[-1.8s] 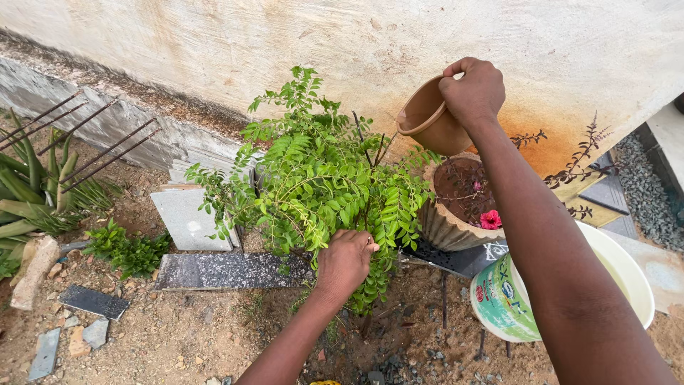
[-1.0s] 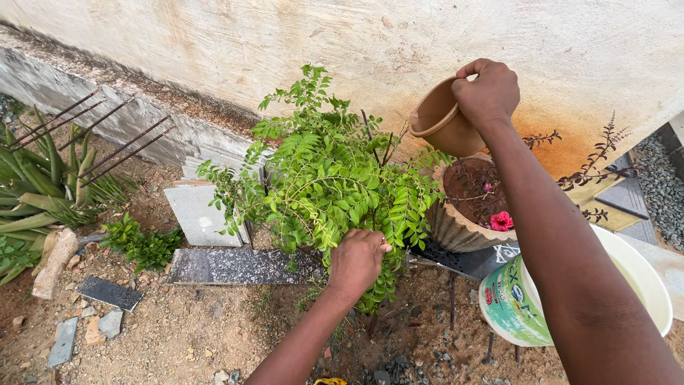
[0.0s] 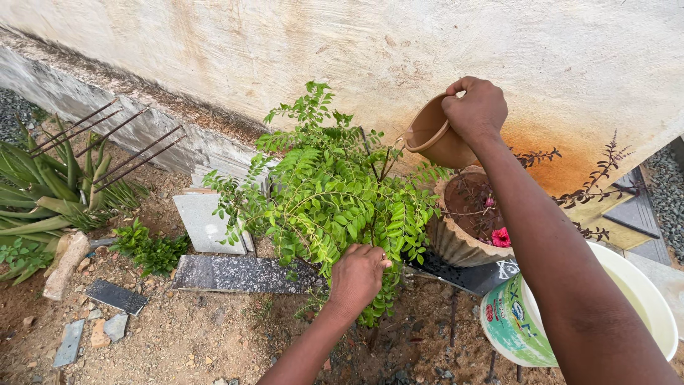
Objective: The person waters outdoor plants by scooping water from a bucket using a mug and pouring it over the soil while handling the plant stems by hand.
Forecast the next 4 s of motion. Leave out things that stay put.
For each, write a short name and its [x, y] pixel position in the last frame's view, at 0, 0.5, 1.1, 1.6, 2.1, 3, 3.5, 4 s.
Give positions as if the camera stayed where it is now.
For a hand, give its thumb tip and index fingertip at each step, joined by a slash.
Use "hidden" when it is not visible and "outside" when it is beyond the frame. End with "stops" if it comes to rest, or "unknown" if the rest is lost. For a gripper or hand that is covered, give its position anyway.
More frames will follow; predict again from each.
left hand: [379, 265]/[377, 261] [383, 262]/[378, 262] [376, 267]/[378, 263] [378, 270]/[374, 270] [379, 272]/[375, 272] [403, 284]/[400, 272] outside/[376, 353] outside

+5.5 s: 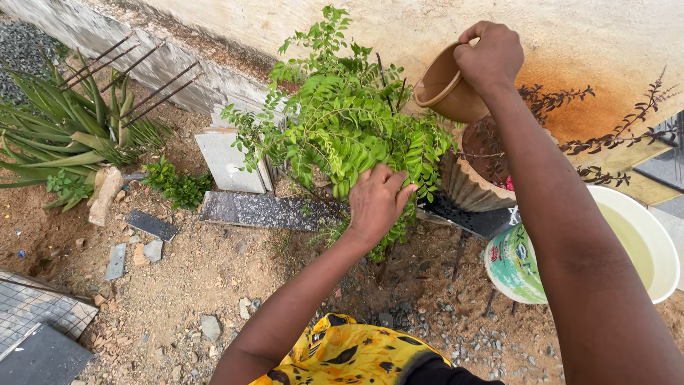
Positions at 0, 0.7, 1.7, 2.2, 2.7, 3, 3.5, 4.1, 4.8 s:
brown plastic mug: [450, 88] [455, 92] [454, 95] [455, 96] [460, 97] [460, 95] [461, 94] [461, 95] [464, 100]
left hand: [414, 190]/[402, 176] [415, 190]/[408, 188] [410, 186]/[402, 184] [408, 190]/[401, 186] [404, 189]/[397, 189] [403, 190]/[396, 188] [400, 189]/[396, 187] [399, 192]/[396, 192] [399, 193]/[404, 197]
right hand: [466, 49]/[464, 43] [467, 55]/[465, 49] [467, 61]/[464, 54] [471, 59]/[469, 52] [480, 62]/[475, 53] [478, 58]/[475, 49] [475, 58]/[473, 50] [472, 59]/[472, 51] [470, 64]/[472, 55]

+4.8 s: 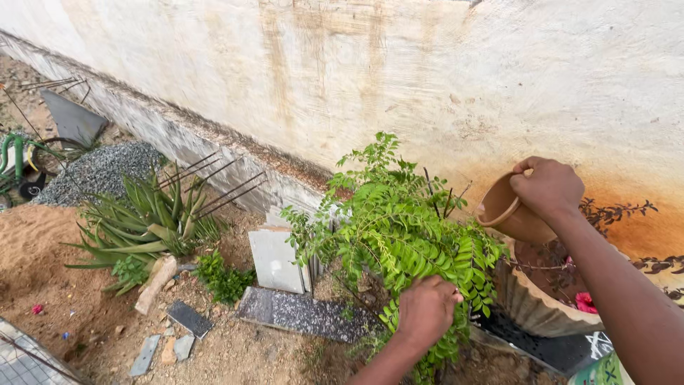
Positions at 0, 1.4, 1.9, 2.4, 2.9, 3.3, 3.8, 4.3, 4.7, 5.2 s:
brown plastic mug: [514, 210] [510, 208] [508, 210] [512, 213] [515, 216] [515, 218] [518, 217] [520, 217] stops
left hand: [450, 294]/[456, 299] [456, 297]/[446, 299] [458, 299]/[449, 299] [446, 294]/[436, 293] stops
right hand: [518, 179]/[519, 172] [517, 180]/[515, 174] [518, 183]/[515, 176] [521, 188]/[518, 180] [525, 191]/[522, 184] [525, 192]/[521, 186] [526, 192]/[524, 185] [526, 194]/[524, 187] stops

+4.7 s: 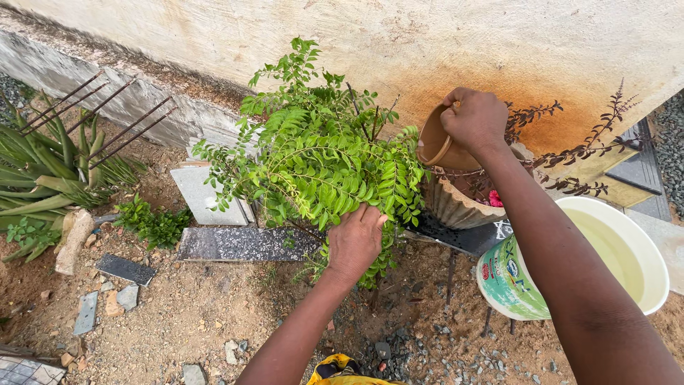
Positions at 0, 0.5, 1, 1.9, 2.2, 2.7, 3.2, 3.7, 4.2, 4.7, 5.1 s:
brown plastic mug: [448, 139] [449, 141] [450, 141] [450, 145] [452, 145] [452, 147] [453, 149] [454, 151] [455, 153] [452, 156] [459, 169]
right hand: [451, 112]/[448, 106] [453, 112]/[449, 105] [452, 115]/[450, 107] [451, 118]/[451, 111] [450, 119]/[451, 111] [449, 123]/[451, 115] [450, 125]/[451, 117] [451, 126]/[452, 119] [451, 127]/[452, 119] [447, 131]/[448, 124] [476, 141]/[475, 135]

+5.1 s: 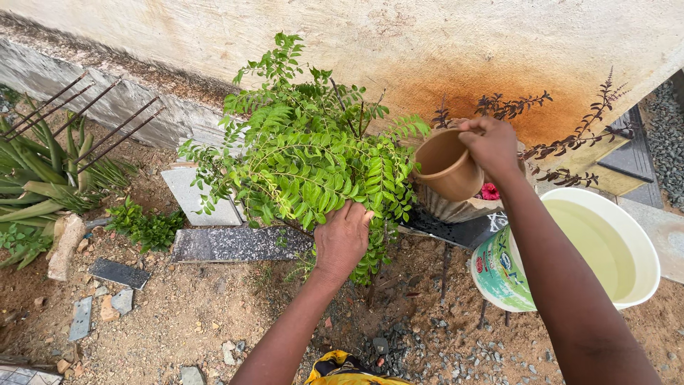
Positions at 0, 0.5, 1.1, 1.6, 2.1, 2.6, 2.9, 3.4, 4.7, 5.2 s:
brown plastic mug: [448, 165] [572, 211] [566, 256] [564, 254] [570, 252] [589, 239] [520, 249] [451, 238] [426, 229] [424, 228]
left hand: [369, 216]/[359, 218] [371, 218]/[360, 220] [368, 218]/[360, 217] [368, 220]/[357, 223] [368, 219]/[356, 222] [361, 221]/[352, 224] [360, 220]/[350, 223] [360, 219]/[349, 223] [355, 219]/[347, 218] [354, 219]/[346, 217]
right hand: [465, 136]/[463, 130] [594, 195]/[616, 190] [558, 243]/[584, 236] [557, 241]/[577, 235] [582, 237]/[602, 238] [622, 246]/[642, 243] [554, 254]/[566, 246] [470, 233]/[479, 220] [434, 220]/[441, 205] [433, 218]/[440, 203]

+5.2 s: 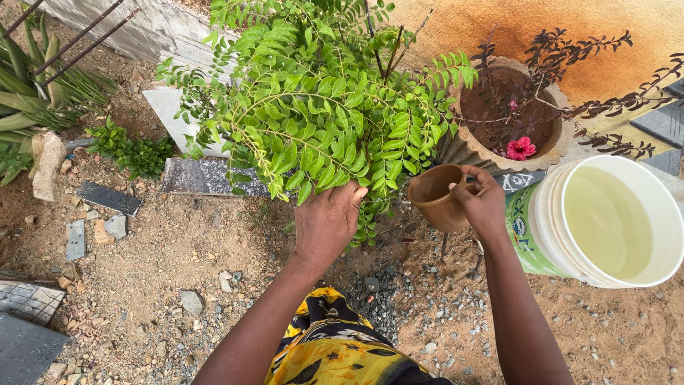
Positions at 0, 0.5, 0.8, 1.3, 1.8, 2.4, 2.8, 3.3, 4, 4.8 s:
brown plastic mug: [440, 198] [441, 196] [440, 196] [439, 189] [440, 184] [441, 180] [440, 178] [441, 178] [441, 176] [440, 170]
right hand: [453, 187]/[463, 170] [452, 185]/[462, 166] [450, 185]/[460, 166] [449, 179]/[459, 158] [450, 172]/[461, 151] [451, 169]/[463, 147] [449, 167]/[461, 145] [451, 167]/[462, 144] [449, 165]/[462, 141] [448, 160]/[462, 135]

